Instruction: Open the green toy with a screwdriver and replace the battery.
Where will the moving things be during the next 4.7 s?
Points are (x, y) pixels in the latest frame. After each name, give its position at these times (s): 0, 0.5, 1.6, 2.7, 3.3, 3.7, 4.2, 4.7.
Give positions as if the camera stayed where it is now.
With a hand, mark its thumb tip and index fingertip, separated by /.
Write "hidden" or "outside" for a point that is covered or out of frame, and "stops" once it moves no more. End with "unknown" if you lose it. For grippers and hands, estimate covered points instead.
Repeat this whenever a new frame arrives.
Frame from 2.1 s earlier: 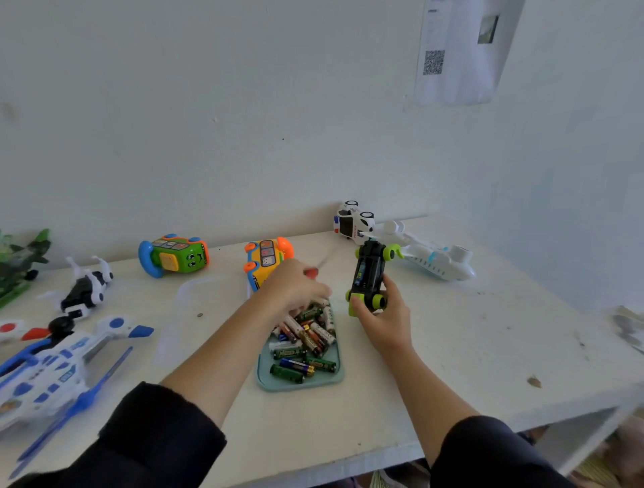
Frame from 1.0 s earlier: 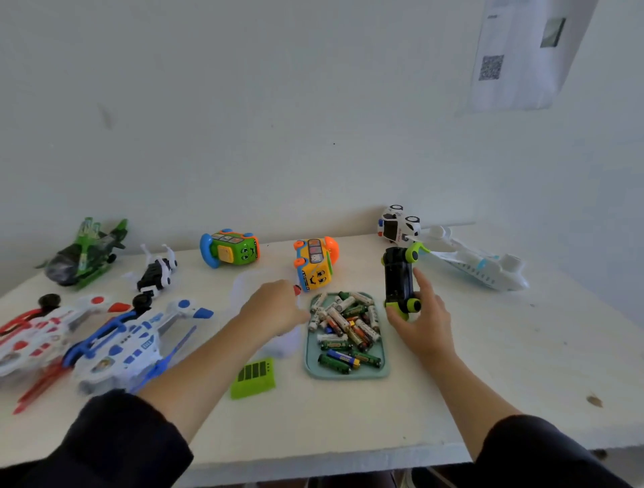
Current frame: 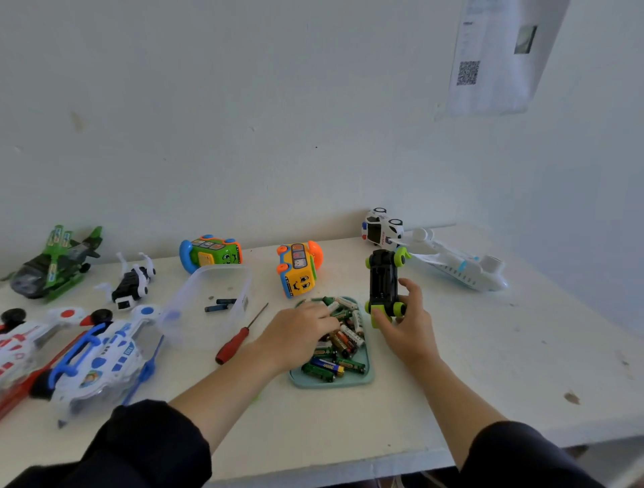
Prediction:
green robot dog toy: (383, 284) (383, 283) (383, 284) (383, 283) (388, 280) (387, 282) (375, 284) (318, 261)
green battery cover: (242, 394) (242, 394) (242, 394) (242, 394) (242, 394) (242, 394) (242, 394) (273, 274)
orange and black battery: hidden hidden (379, 287) (382, 284) (388, 279) (389, 278) (371, 285) (312, 262)
orange and black battery: hidden hidden hidden hidden (380, 278) (381, 278) (366, 285) (308, 264)
left hand: (314, 325)/(338, 319) (315, 335)/(329, 328) (378, 274)/(377, 270) (341, 304)/(345, 314) (383, 287)/(377, 273) (392, 288)/(389, 279) (262, 381)/(250, 350) (289, 275)/(278, 270)
right hand: (373, 307)/(395, 279) (372, 306)/(394, 275) (371, 306)/(387, 272) (372, 306)/(391, 273) (377, 302)/(393, 271) (379, 307)/(395, 272) (361, 318)/(394, 275) (301, 298)/(348, 244)

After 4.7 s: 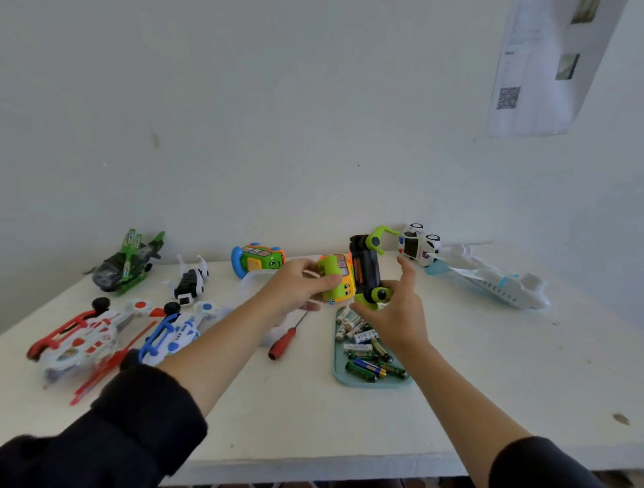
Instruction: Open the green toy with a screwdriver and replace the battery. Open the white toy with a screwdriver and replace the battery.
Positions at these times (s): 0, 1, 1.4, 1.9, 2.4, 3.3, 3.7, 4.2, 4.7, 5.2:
green robot dog toy: (366, 269) (350, 248) (313, 219) (312, 210) (313, 244) stops
white robot dog toy: (190, 284) (190, 284) (190, 284) (190, 284) (190, 284) (192, 286) (193, 273) (285, 235) (354, 255) (358, 249)
green battery cover: (331, 277) (347, 243) (310, 212) (308, 208) (312, 242) stops
white battery cover: hidden hidden hidden hidden hidden hidden hidden (267, 211) (354, 233) (358, 228)
yellow and blue toy bus: (342, 279) (342, 279) (342, 279) (342, 279) (359, 269) (378, 263) stops
left hand: (342, 280)/(330, 275) (348, 235)/(360, 250) (303, 205)/(322, 221) (307, 201)/(308, 214) (310, 233)/(307, 251) (206, 267)/(197, 271) (202, 269)/(195, 271) (269, 234)/(289, 243) (358, 235)/(355, 246) (364, 238)/(354, 249)
right hand: (350, 301)/(394, 255) (337, 286)/(384, 228) (363, 246)/(378, 227) (348, 252)/(351, 243) (361, 254)/(357, 245) (334, 245)/(332, 241) (322, 255)/(323, 250) (313, 243)/(333, 233) (372, 234)/(376, 239) (337, 280)/(354, 246)

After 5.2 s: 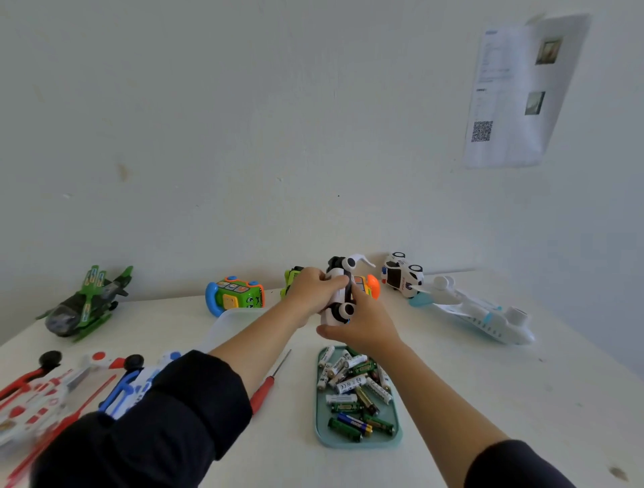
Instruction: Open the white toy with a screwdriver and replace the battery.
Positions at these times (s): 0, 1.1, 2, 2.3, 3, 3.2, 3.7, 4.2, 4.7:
white robot dog toy: (339, 291) (396, 296) (401, 318) (403, 316) (402, 317) (402, 318) (399, 317) (408, 316) (402, 318)
red-handled screwdriver: (269, 382) (269, 382) (361, 290) (362, 278) (366, 280) (374, 280) (380, 257) (358, 310) (229, 315)
white battery cover: (336, 285) (303, 387) (312, 390) stops
orange and black battery: hidden (391, 299) (400, 318) (403, 317) (401, 319) (400, 319) (396, 321) hidden hidden
orange and black battery: hidden (386, 298) (393, 318) (395, 318) (394, 319) (393, 320) (389, 322) (391, 321) (394, 320)
left hand: (345, 279)/(335, 291) (313, 378)/(292, 376) (361, 291)/(348, 293) (351, 258)/(351, 265) (365, 267)/(359, 269) (376, 267)/(368, 268) (384, 233)/(376, 236) (400, 317)/(406, 296) (268, 304)/(269, 301)
right hand: (317, 328)/(334, 288) (372, 330)/(388, 311) (384, 346)/(391, 327) (386, 347)/(394, 324) (386, 346)/(391, 326) (386, 346)/(392, 328) (384, 348)/(390, 326) (384, 343)/(394, 327) (382, 347)/(397, 332)

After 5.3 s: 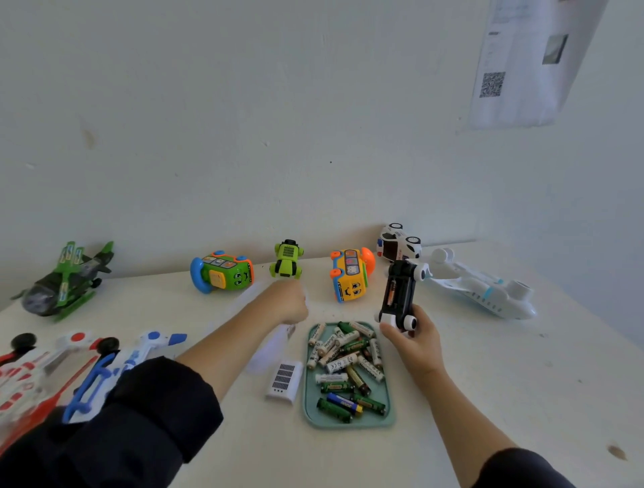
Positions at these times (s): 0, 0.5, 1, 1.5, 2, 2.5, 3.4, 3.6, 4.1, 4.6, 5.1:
red-handled screwdriver: (291, 329) (349, 280) (349, 285) (352, 288) (371, 315) (356, 304) (275, 295) (303, 303) (281, 317) (269, 338) (269, 338)
orange and black battery: (391, 296) (393, 294) (395, 293) (395, 294) (400, 294) (390, 295) (277, 325) (277, 325) (277, 325) hidden hidden
left hand: (295, 307)/(296, 305) (337, 271)/(341, 272) (342, 278)/(346, 280) (346, 282)/(351, 285) (354, 329)/(362, 314) (366, 307)/(357, 305) (278, 299)/(273, 307) (300, 303)/(297, 318) (263, 328)/(272, 319) (348, 326)/(348, 323) (357, 342)/(361, 331)
right hand: (381, 324)/(388, 307) (383, 324)/(389, 308) (384, 322)/(390, 307) (384, 322)/(391, 310) (386, 322)/(395, 319) (378, 323)/(387, 312) (380, 324)/(387, 312) (378, 325)/(386, 314) (381, 323)/(390, 314) stops

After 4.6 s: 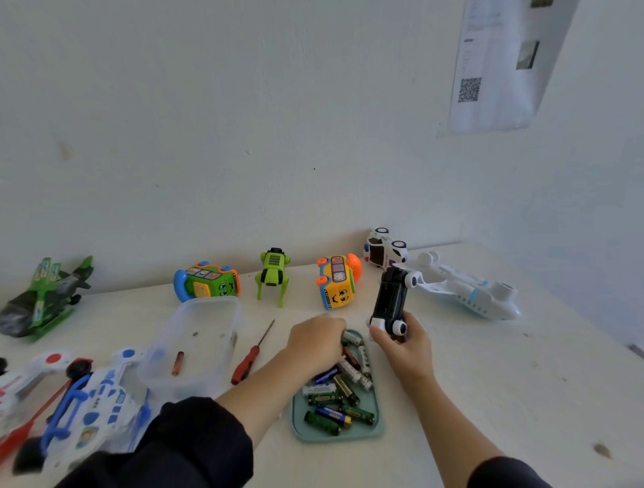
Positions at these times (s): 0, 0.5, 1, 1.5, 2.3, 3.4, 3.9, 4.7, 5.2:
orange and black battery: hidden hidden hidden (367, 291) (378, 295) (386, 299) (387, 298) (392, 298) (381, 299)
orange and black battery: hidden hidden hidden hidden hidden hidden (365, 296) (384, 299) (374, 302)
left hand: (335, 335)/(336, 331) (345, 351)/(349, 340) (339, 344)/(349, 339) (371, 289)/(374, 288) (377, 289)/(380, 289) (338, 338)/(339, 333) (360, 288)/(364, 284) (388, 307)/(385, 279) (381, 311)/(361, 286)

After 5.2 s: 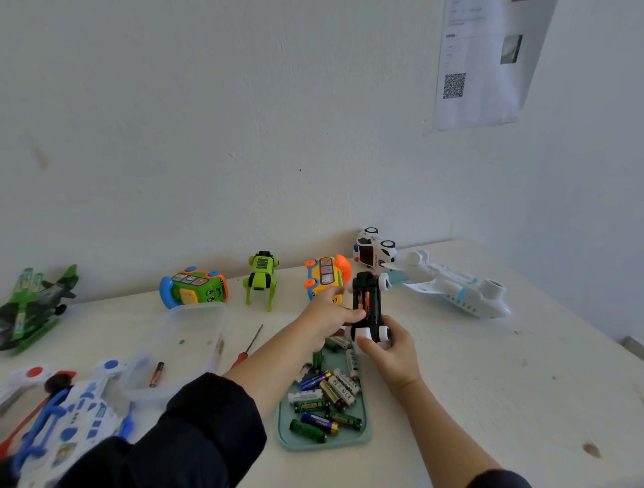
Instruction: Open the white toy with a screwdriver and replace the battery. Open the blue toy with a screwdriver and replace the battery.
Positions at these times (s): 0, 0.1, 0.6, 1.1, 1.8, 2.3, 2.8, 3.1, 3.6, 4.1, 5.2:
white robot dog toy: (367, 307) (371, 306) (374, 305) (363, 311) (349, 298) (224, 247) (210, 253) (189, 271) (211, 277) (207, 282) (204, 281)
red-handled screwdriver: (243, 356) (243, 356) (243, 356) (243, 356) (243, 356) (243, 356) (243, 356) (243, 356) (243, 356) (243, 356) (250, 341)
white battery cover: (262, 415) (262, 415) (245, 403) (356, 305) (348, 291) (215, 234) (205, 245) (183, 262) (209, 268) (206, 273) (204, 273)
green toy bus with blue handset: (195, 288) (195, 288) (195, 288) (195, 288) (195, 288) (195, 288) (185, 288) (128, 297) (134, 301) stops
left hand: (367, 313)/(348, 288) (357, 308)/(337, 286) (266, 396)/(249, 375) (366, 307)/(350, 283) (351, 279)/(356, 293) (220, 226)/(231, 236) (212, 250)/(217, 252) (186, 260)/(195, 266) (208, 263)/(211, 278) (202, 268)/(202, 285) (236, 362)/(239, 359)
right hand: (360, 336)/(358, 318) (361, 333)/(361, 317) (353, 333)/(363, 319) (340, 346)/(358, 314) (355, 336)/(379, 298) (350, 296)/(349, 298) (345, 292)/(348, 288) (343, 293)/(347, 291) (342, 294)/(343, 293) (342, 294)/(345, 293) (301, 296)/(334, 262)

